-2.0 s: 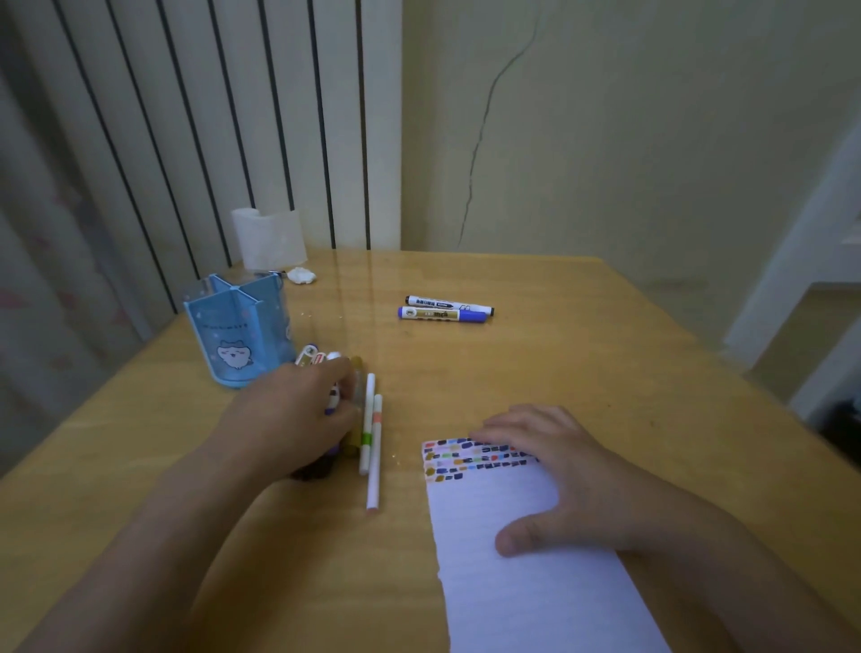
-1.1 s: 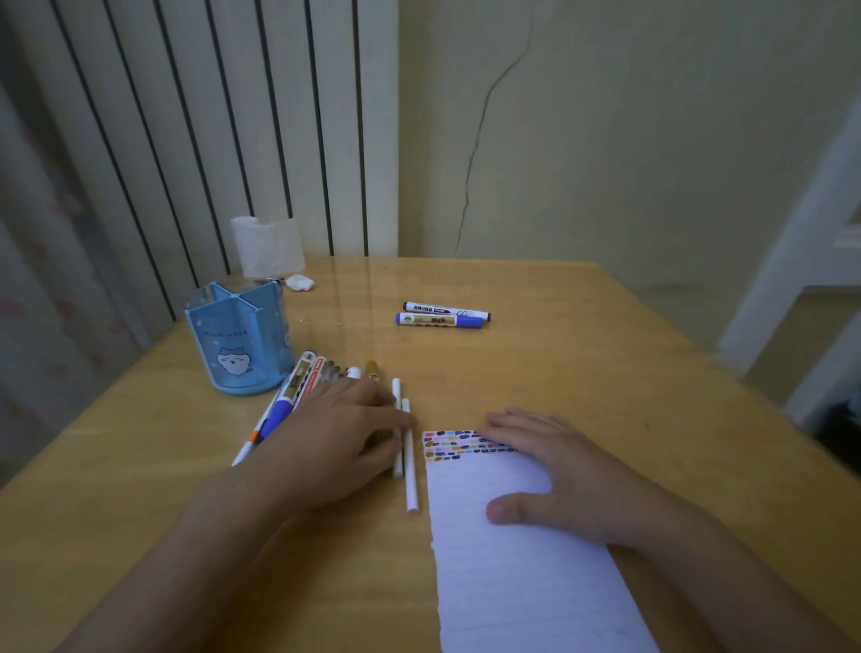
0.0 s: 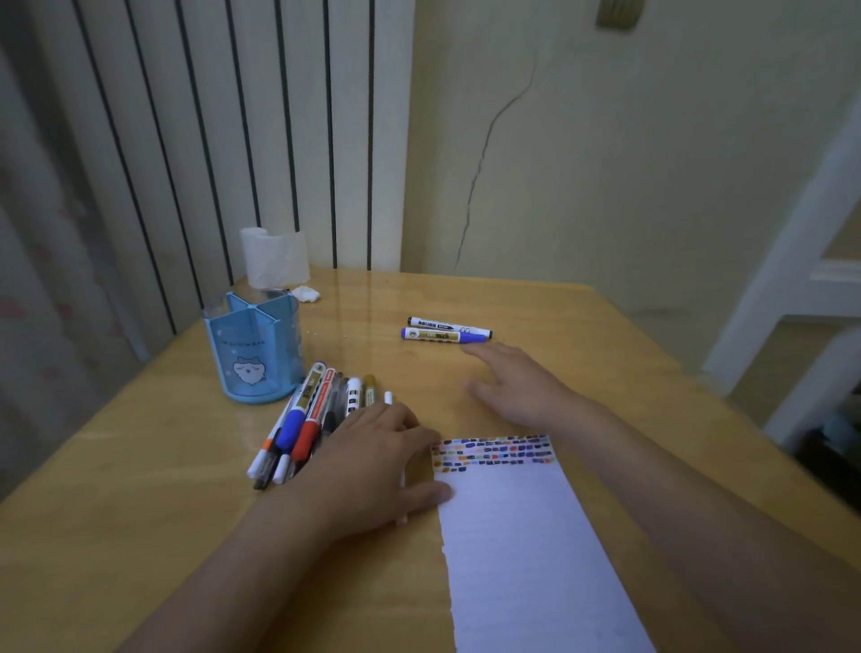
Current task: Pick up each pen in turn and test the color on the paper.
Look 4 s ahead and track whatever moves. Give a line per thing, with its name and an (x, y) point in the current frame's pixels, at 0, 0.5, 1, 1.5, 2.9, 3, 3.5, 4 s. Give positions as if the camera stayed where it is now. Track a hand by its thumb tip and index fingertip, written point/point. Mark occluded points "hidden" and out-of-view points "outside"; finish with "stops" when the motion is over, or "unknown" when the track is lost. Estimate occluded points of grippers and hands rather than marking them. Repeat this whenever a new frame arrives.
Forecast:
white marker with blue end and gold label: (444, 335) (439, 342) (451, 370) (523, 417) (568, 410) (557, 415) (521, 432) (518, 425)
blue marker cap: (472, 338) (478, 365) (483, 394) (468, 443) (414, 416) (411, 414) (411, 421) (411, 427)
left hand: (454, 481)/(451, 420) (453, 476)/(448, 416) (455, 457)/(447, 404) (477, 447)/(495, 410) (476, 491)/(463, 410) (471, 503)/(460, 426) (472, 498)/(455, 431) (471, 499)/(452, 431)
right hand: (463, 379)/(462, 342) (450, 355)/(453, 320) (457, 376)/(454, 375) (491, 426)/(490, 433) (552, 385)/(523, 410) (530, 392)/(518, 420) (486, 450)/(489, 439) (487, 447)/(493, 445)

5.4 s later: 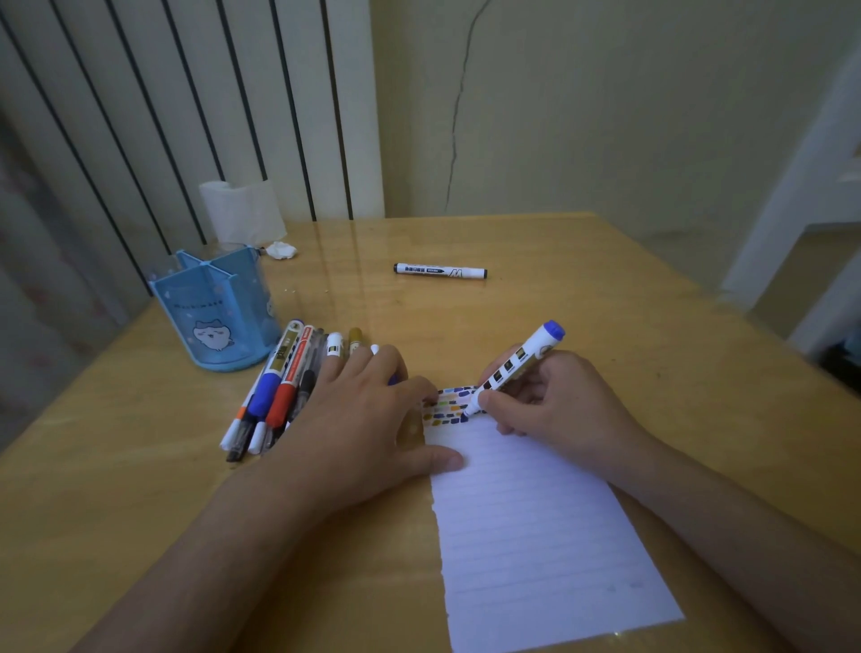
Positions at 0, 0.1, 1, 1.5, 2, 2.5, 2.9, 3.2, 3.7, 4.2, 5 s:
white marker with blue end and gold label: (515, 368) (519, 365) (540, 347) (531, 339) (498, 362) (498, 371) (481, 387) (339, 357) (321, 371) hidden hidden
blue marker cap: (394, 380) (395, 379) (410, 374) (420, 371) (426, 371) (428, 377) (416, 403) (330, 424) hidden hidden hidden
left hand: (467, 454)/(446, 383) (468, 455)/(447, 384) (384, 382)/(442, 310) (421, 382)/(436, 356) (431, 379)/(450, 359) (429, 388)/(444, 375) (468, 409)/(461, 385) (355, 338)/(361, 324) (329, 349)/(331, 346) (412, 387)/(413, 375) (402, 377)/(411, 375)
right hand: (482, 393)/(487, 391) (486, 391)/(489, 389) (512, 345)/(500, 354) (527, 334)/(510, 339) (501, 370)/(482, 352) (498, 379)/(484, 368) (479, 392)/(479, 356) (509, 347)/(496, 341) (507, 365)/(488, 370) (516, 364)/(493, 362) (451, 297)/(450, 261)

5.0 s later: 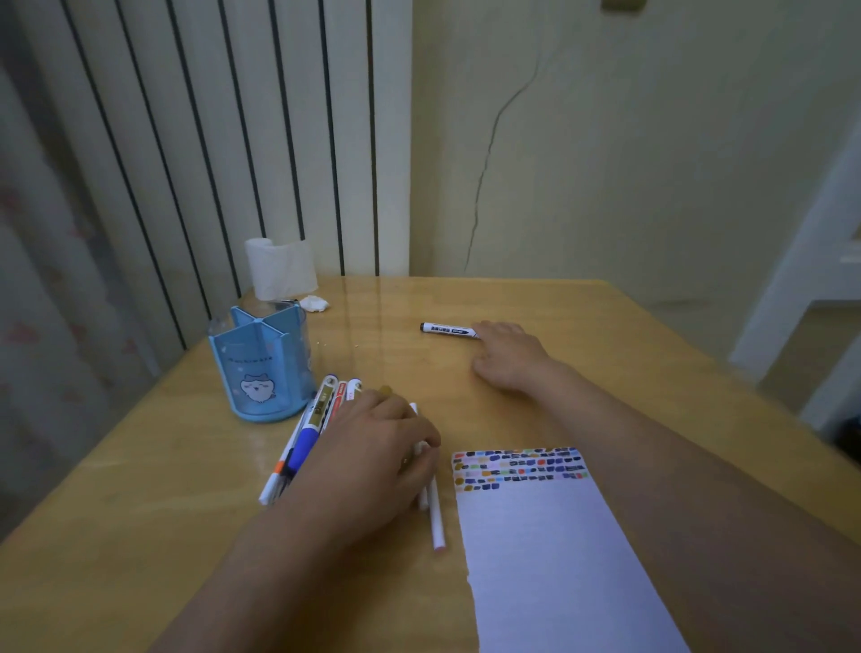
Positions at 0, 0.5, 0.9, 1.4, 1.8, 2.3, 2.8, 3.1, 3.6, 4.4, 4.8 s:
white whiteboard marker with black ends: (457, 331) (463, 352) (557, 373) (558, 430) (578, 456) (579, 461) (589, 431) (576, 433) stops
white marker cap with black tip: hidden hidden (519, 430) (499, 451) (499, 459) (498, 470) hidden hidden hidden hidden hidden
left hand: (441, 442)/(444, 438) (445, 444)/(449, 439) (496, 451)/(491, 415) (507, 456)/(517, 432) (525, 466)/(513, 476) (540, 476)/(521, 478) (508, 522)/(477, 445) (510, 532)/(473, 455) stops
right hand: (477, 358)/(476, 323) (486, 352)/(484, 345) (530, 406)/(523, 405) (532, 414)/(533, 455) (530, 433)/(518, 469) (526, 452)/(538, 473) (537, 446)/(540, 446) (529, 449)/(535, 452) (535, 454)/(535, 462) stops

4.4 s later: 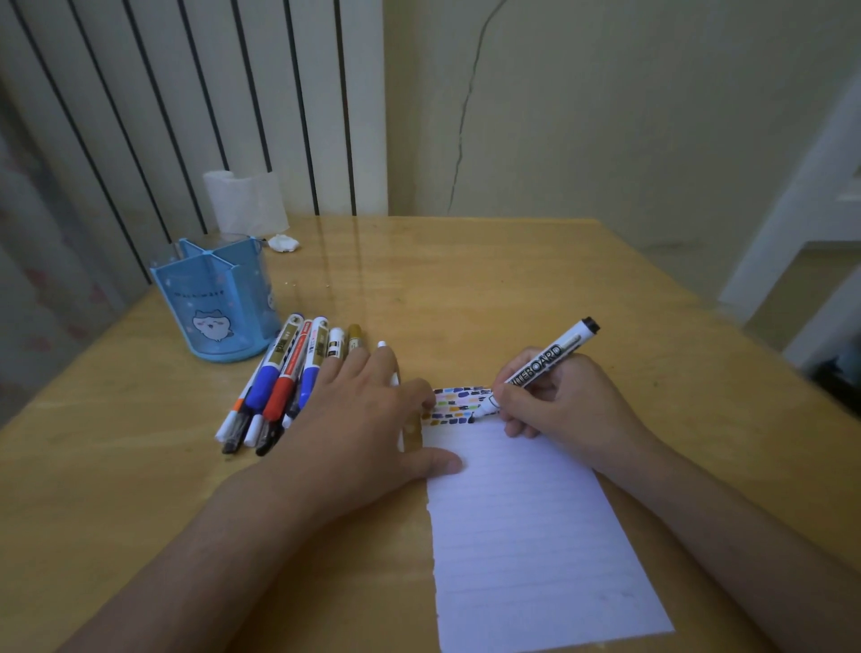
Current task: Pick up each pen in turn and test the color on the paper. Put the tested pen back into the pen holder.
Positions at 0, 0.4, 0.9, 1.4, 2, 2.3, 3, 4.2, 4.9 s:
white whiteboard marker with black ends: (537, 368) (536, 367) (535, 366) (535, 367) (552, 347) (549, 348) (506, 366) (465, 361) (445, 363)
white marker cap with black tip: hidden hidden hidden hidden hidden (404, 365) (429, 385) (403, 337) (432, 286)
left hand: (467, 460)/(441, 391) (470, 463)/(442, 392) (469, 462)/(441, 390) (467, 461)/(441, 388) (413, 378)/(441, 348) (406, 369)/(440, 314) (441, 392)/(462, 339) (310, 284)/(300, 232) (228, 311)/(200, 289)
right hand: (501, 387)/(500, 395) (501, 386)/(501, 395) (500, 387)/(498, 395) (499, 386)/(500, 395) (513, 359)/(509, 358) (520, 349)/(518, 354) (506, 362)/(483, 363) (457, 384)/(435, 347) (447, 400)/(427, 336)

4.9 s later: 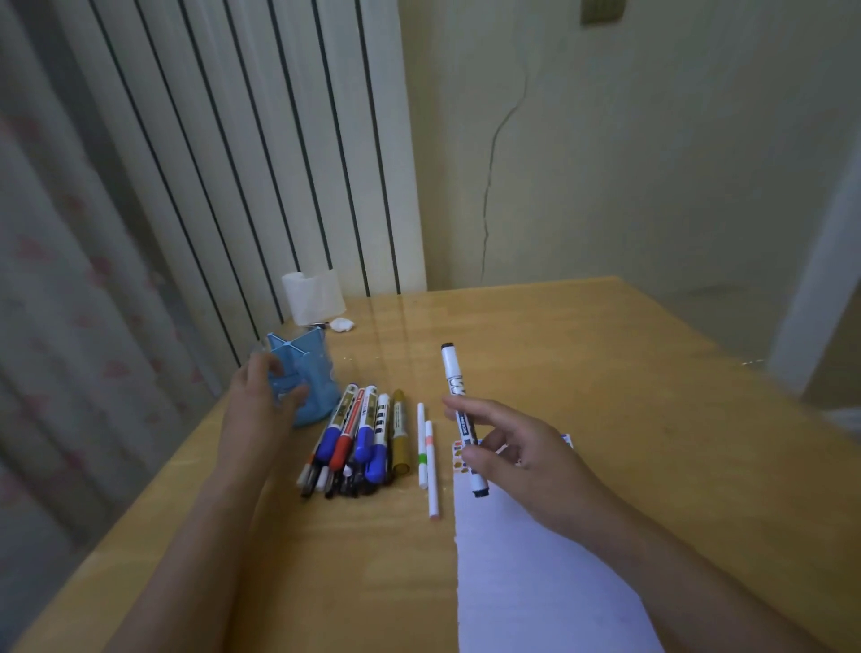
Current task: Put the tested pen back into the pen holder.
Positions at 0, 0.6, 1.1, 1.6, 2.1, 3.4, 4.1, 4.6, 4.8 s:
white whiteboard marker with black ends: (464, 419) (504, 381) (562, 330) (548, 328) (516, 349) stops
white marker cap with black tip: (449, 359) (501, 324) (579, 274) (582, 276) (526, 303) (487, 331) stops
blue pen holder with bear picture: (299, 377) (361, 332) (490, 394) (490, 403) stops
thin white pen with pink band: (432, 467) (432, 467) (432, 467) (432, 467) (432, 467) (432, 454) (455, 462) (497, 376) (524, 382)
left hand: (303, 386)/(285, 371) (363, 362)/(344, 336) (489, 417)/(473, 395) (498, 427)/(475, 390) (478, 420)/(474, 367) (397, 407)/(447, 357) (398, 405)/(450, 364) (414, 406)/(457, 365) (424, 412)/(460, 367)
right hand: (464, 448)/(443, 398) (502, 413)/(490, 370) (551, 364)/(572, 319) (534, 360)/(610, 265) (511, 381)/(546, 288) (437, 515)/(457, 494) (502, 452)/(500, 487) (506, 391)/(468, 400) (521, 381)/(502, 373)

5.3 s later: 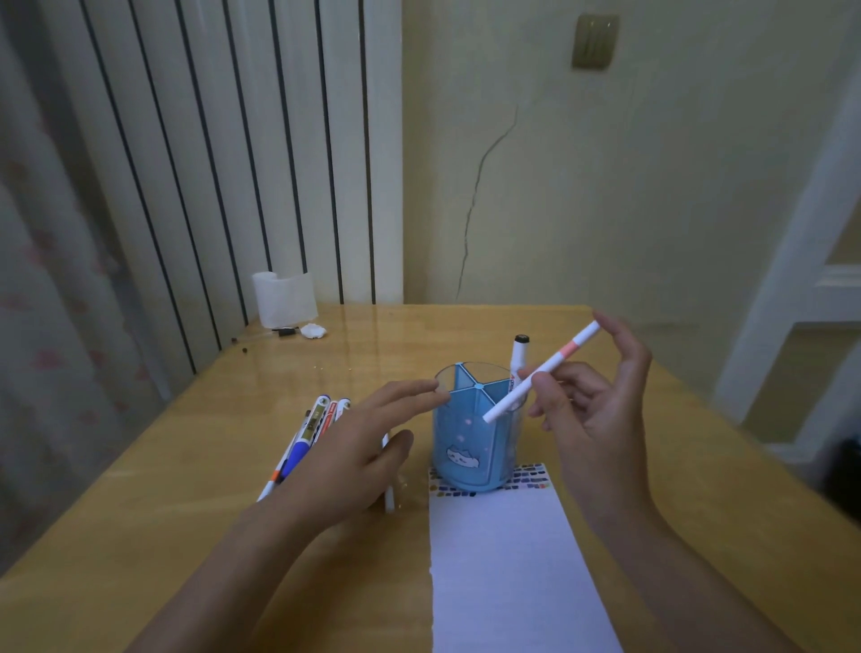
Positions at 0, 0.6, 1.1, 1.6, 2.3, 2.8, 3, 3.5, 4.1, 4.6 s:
thin white pen with pink band: (541, 372) (481, 417) (472, 409) stops
thin white pen with green band: (389, 478) (389, 478) (389, 478) (392, 471) (447, 469) (549, 373) (532, 382) (499, 407) (453, 404) (453, 404)
gold marker: (376, 418) (376, 418) (376, 418) (376, 418) (376, 418) (376, 418) (376, 418) (376, 418) (376, 418) (376, 482)
left hand: (403, 429)/(448, 391) (397, 428)/(447, 394) (385, 424)/(435, 388) (383, 425)/(438, 386) (391, 427)/(441, 385) (398, 425)/(443, 384) (399, 423)/(445, 388) (401, 422)/(446, 388) (375, 411)/(421, 386) (363, 459)/(404, 453)
right hand: (536, 377)/(586, 319) (502, 410)/(481, 376) (417, 514)/(390, 498) (412, 524)/(379, 507) (473, 459)/(462, 453) (607, 351)/(588, 354) (574, 354)/(559, 350) (521, 375)/(525, 362) (490, 422)/(486, 421) (435, 494)/(415, 489)

